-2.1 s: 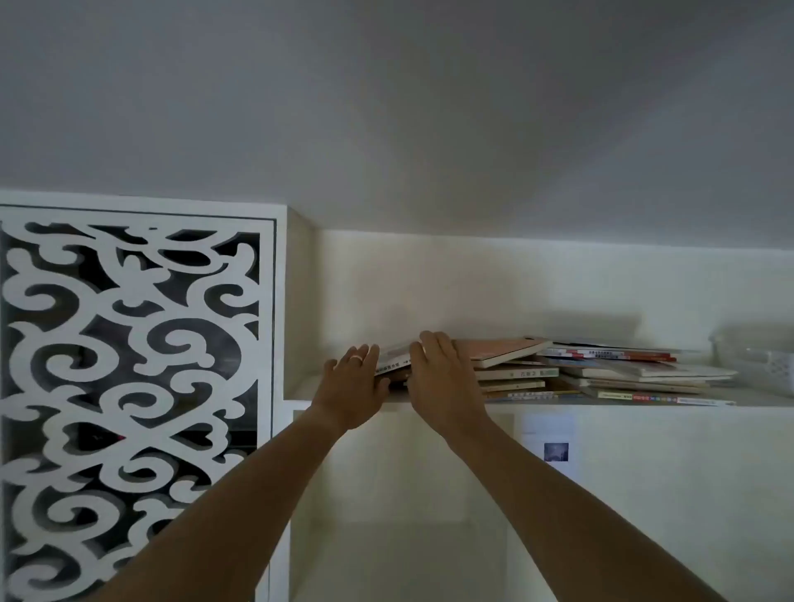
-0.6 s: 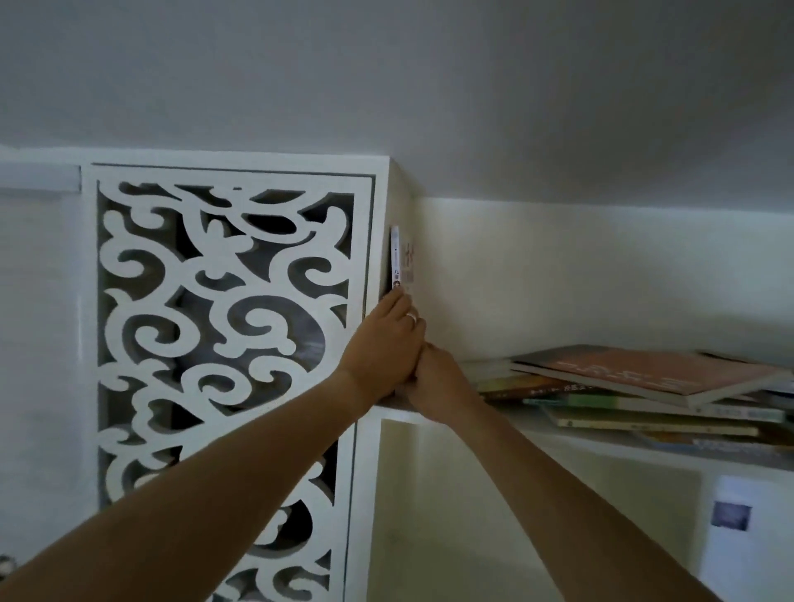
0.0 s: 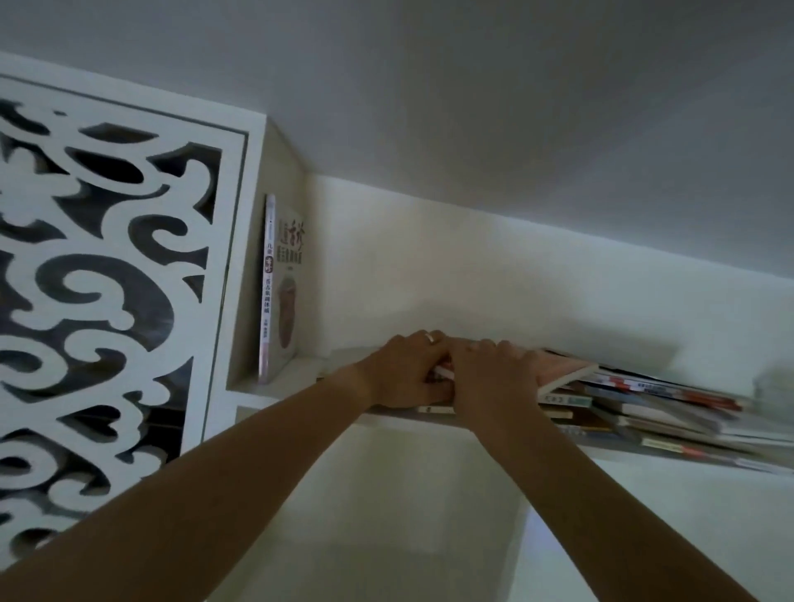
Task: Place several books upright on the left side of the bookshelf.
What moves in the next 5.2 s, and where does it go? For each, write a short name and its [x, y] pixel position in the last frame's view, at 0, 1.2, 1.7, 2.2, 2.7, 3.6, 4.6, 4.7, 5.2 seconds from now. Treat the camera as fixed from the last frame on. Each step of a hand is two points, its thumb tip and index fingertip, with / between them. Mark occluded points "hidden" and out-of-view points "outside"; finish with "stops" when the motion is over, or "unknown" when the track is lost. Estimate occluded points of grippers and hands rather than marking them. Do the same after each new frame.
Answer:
orange and black book: [533, 369] [302, 275] [340, 284] [292, 247] [288, 258] [322, 241] [360, 266] [327, 278] [276, 246]
left hand: [455, 381]/[463, 355] [299, 203]/[288, 226] [329, 343]/[330, 289] [308, 314]/[297, 268] [306, 332]/[296, 280] [307, 319]/[287, 271] [295, 319]/[293, 270] [289, 316]/[289, 265] [287, 310]/[294, 275]
right hand: [462, 381]/[463, 355] [295, 354]/[323, 282] [384, 228]/[354, 262] [290, 351]/[287, 277] [295, 347]/[275, 323] [294, 261]/[308, 208] [377, 280]/[382, 293] [340, 296]/[343, 296] [275, 311]/[282, 284]

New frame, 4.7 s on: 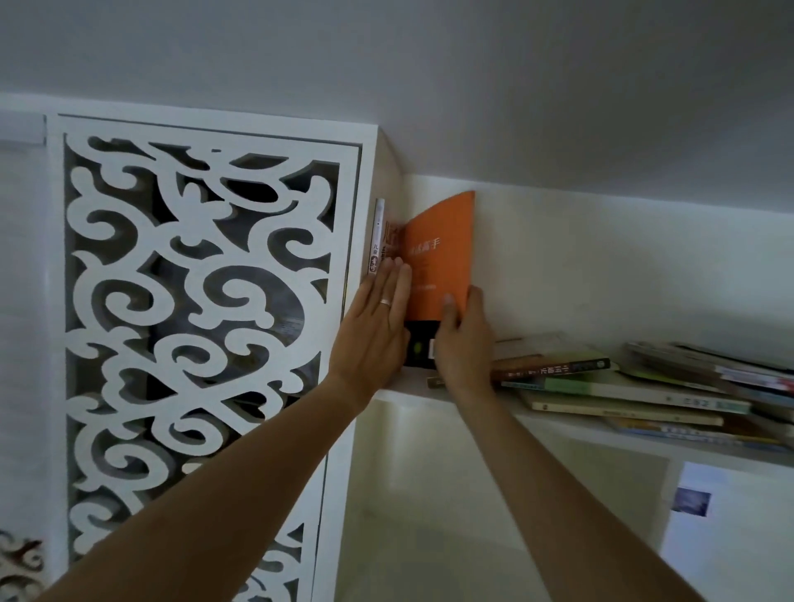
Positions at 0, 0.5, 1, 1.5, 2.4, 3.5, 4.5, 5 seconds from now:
orange and black book: [438, 276] [391, 248] [396, 251] stops
olive book with dark brown spine: [527, 361] [527, 361] [527, 361] [494, 363] [463, 364] [461, 284] [403, 258] [404, 266]
left hand: [400, 313]/[399, 265] [397, 308]/[403, 274] [397, 319]/[389, 282] [380, 331]/[388, 300] [400, 336]/[397, 301] [411, 326]/[402, 287] [406, 326]/[396, 291] [400, 330]/[401, 309]
right hand: [448, 292]/[450, 292] [389, 309]/[391, 283] [377, 325]/[383, 284] [495, 356]/[532, 347] [464, 400]/[455, 358] [417, 301]/[482, 269] [382, 321]/[403, 268] [376, 309]/[399, 265]

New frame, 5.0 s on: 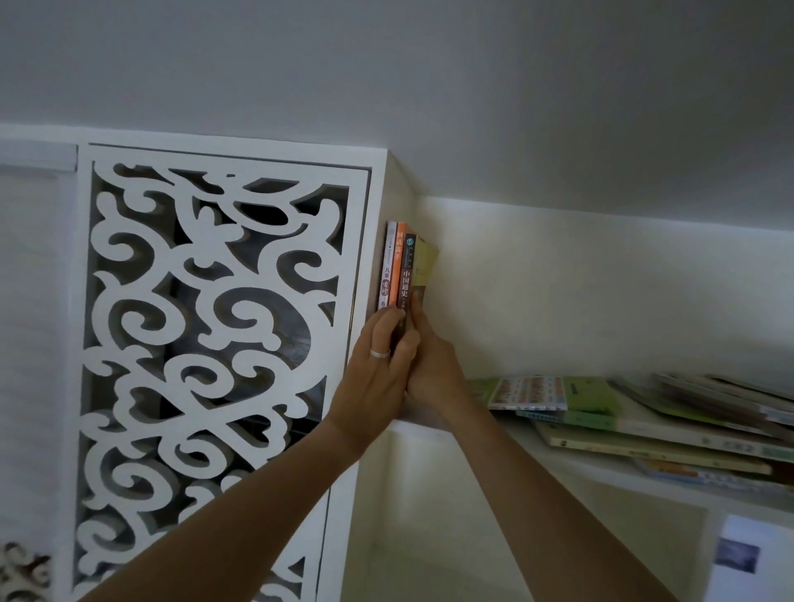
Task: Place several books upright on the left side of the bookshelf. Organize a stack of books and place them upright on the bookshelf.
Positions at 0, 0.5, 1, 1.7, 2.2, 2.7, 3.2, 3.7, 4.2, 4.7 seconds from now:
white paperback with pale lavender spine: [385, 288] [402, 276] [402, 312] stops
orange and black book: [396, 283] [412, 285] [412, 313] stops
olive book with dark brown spine: [413, 288] [424, 295] [425, 320] stops
green illustrated book: [524, 393] [524, 393] [531, 365] [432, 292] [435, 322] stops
magazine with blue and purple back cover: hidden hidden hidden hidden hidden hidden hidden [762, 390] [582, 355] [619, 368]
thin red and white workbooks: outside outside outside outside outside outside outside outside [614, 376] [643, 393]
left hand: [408, 354]/[409, 332] [420, 339]/[421, 316] [501, 386]/[494, 377] [470, 360]/[478, 330] [595, 371]/[583, 372] [687, 437]/[635, 385] [681, 436]/[625, 389] [680, 433]/[622, 393] [573, 371]/[557, 365] [572, 376]/[530, 372]
right hand: [384, 332]/[409, 287] [418, 362]/[421, 326] [615, 342]/[637, 337] [445, 412]/[451, 397] [605, 346]/[597, 351] [716, 400]/[750, 396] outside/[778, 383] outside/[788, 391] [587, 389]/[583, 324] [698, 508]/[655, 365]

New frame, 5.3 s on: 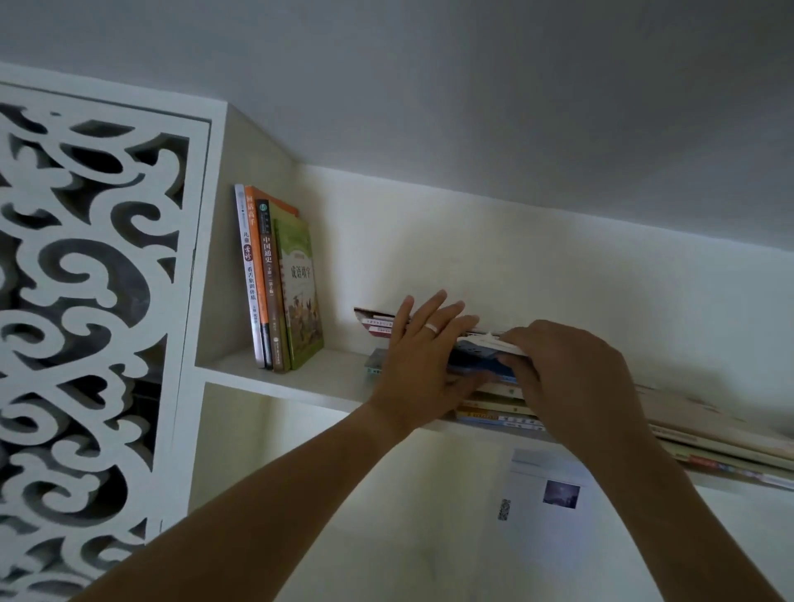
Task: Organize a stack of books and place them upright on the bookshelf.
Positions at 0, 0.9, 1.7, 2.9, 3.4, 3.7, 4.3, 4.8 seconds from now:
magazine with blue and purple back cover: [478, 338] [466, 342] [460, 305] [398, 272] [359, 271] [376, 282] [334, 259] [362, 250]
white magazine with dark painting on cover: hidden hidden hidden [463, 363] [463, 363] [463, 363] [385, 341] [447, 300]
left hand: [489, 364]/[476, 320] [437, 353]/[431, 326] [446, 347]/[434, 317] [356, 250]/[371, 271] [310, 276]/[318, 246] [278, 295]/[258, 262] [340, 255]/[342, 254] [355, 254]/[354, 264]
right hand: [511, 362]/[506, 351] [486, 354]/[570, 269] [525, 306]/[546, 285] [414, 292]/[416, 260] [383, 299]/[390, 272] [398, 313]/[401, 291] [353, 383]/[359, 321] [496, 307]/[491, 288]

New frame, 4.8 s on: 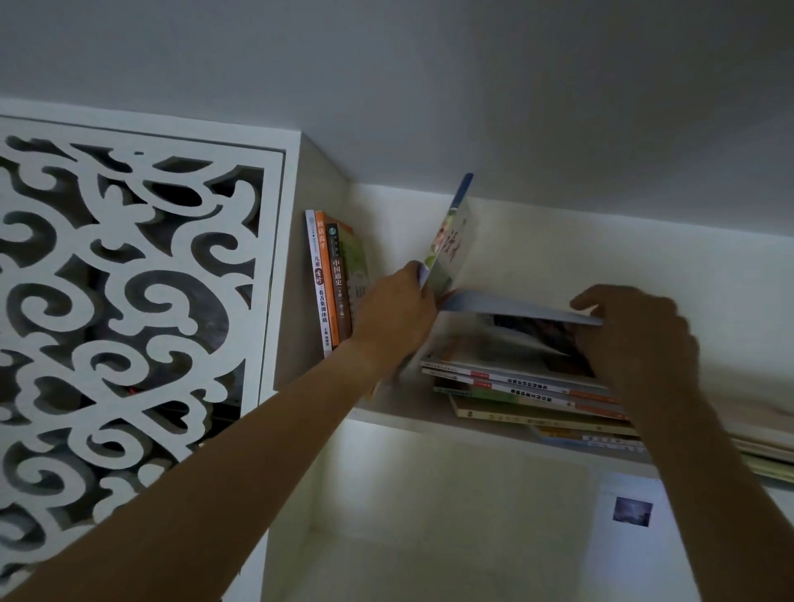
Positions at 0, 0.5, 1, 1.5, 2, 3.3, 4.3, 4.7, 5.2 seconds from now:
white paperback with pale lavender spine: [318, 283] [318, 283] [318, 283] [318, 283] [318, 283] [318, 283] [331, 288] [337, 290] [378, 285]
orange and black book: [329, 283] [329, 283] [329, 283] [329, 283] [329, 283] [329, 283] [338, 283] [343, 283] [382, 280]
olive book with dark brown spine: [340, 285] [340, 285] [340, 285] [340, 285] [340, 285] hidden [326, 257] [356, 275] [399, 277]
magazine with blue and purple back cover: [434, 271] [405, 273] [366, 283] [360, 269] [339, 266] [285, 262] [184, 240] [120, 240] [289, 257]
white magazine with dark painting on cover: [527, 319] [524, 317] [485, 303] [386, 263] [360, 273] [322, 275] [244, 278] [189, 273] [305, 258]
left hand: [429, 276]/[426, 285] [401, 267]/[408, 280] [390, 284]/[385, 273] [398, 275]/[408, 296] [377, 296]/[356, 265] [332, 277]/[304, 226] [268, 250]/[260, 211] [249, 260]/[245, 228] [327, 289]/[311, 260]
right hand: [581, 325]/[573, 305] [561, 290]/[581, 284] [556, 270]/[549, 256] [402, 280]/[409, 222] [398, 358]/[382, 321] [314, 401]/[341, 312] [280, 370]/[350, 311] [319, 330]/[375, 290] [359, 341]/[410, 307]

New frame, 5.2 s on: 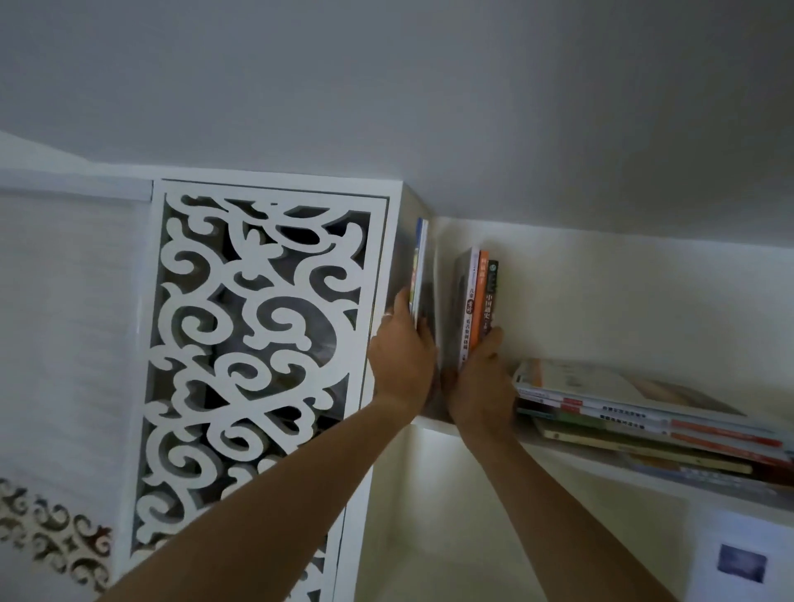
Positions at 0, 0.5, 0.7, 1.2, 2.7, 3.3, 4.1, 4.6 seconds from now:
white paperback with pale lavender spine: [468, 310] [436, 311] [421, 306] [429, 316] stops
orange and black book: [478, 308] [443, 310] [426, 305] [445, 305] stops
olive book with dark brown spine: [490, 304] [454, 307] [438, 311] [448, 314] stops
magazine with blue and purple back cover: [417, 292] [406, 284] [401, 275] [424, 303] stops
white magazine with dark painting on cover: [427, 292] [412, 284] [407, 276] [431, 304] stops
thin red and white workbooks: [639, 403] [639, 403] [639, 403] [639, 403] [549, 311] [475, 320] [470, 317] [476, 321]
left hand: [422, 314]/[407, 288] [422, 302]/[405, 277] [442, 336]/[402, 292] [443, 351]/[425, 309] [523, 322]/[506, 330] [470, 325]/[470, 314] [453, 321]/[435, 289] [453, 291]/[434, 252]
right hand: [445, 361]/[493, 331] [422, 362]/[454, 319] [419, 387]/[445, 314] [425, 392]/[455, 331] [572, 359]/[587, 326] [471, 363]/[469, 333] [454, 376]/[464, 345] [452, 383]/[463, 365]

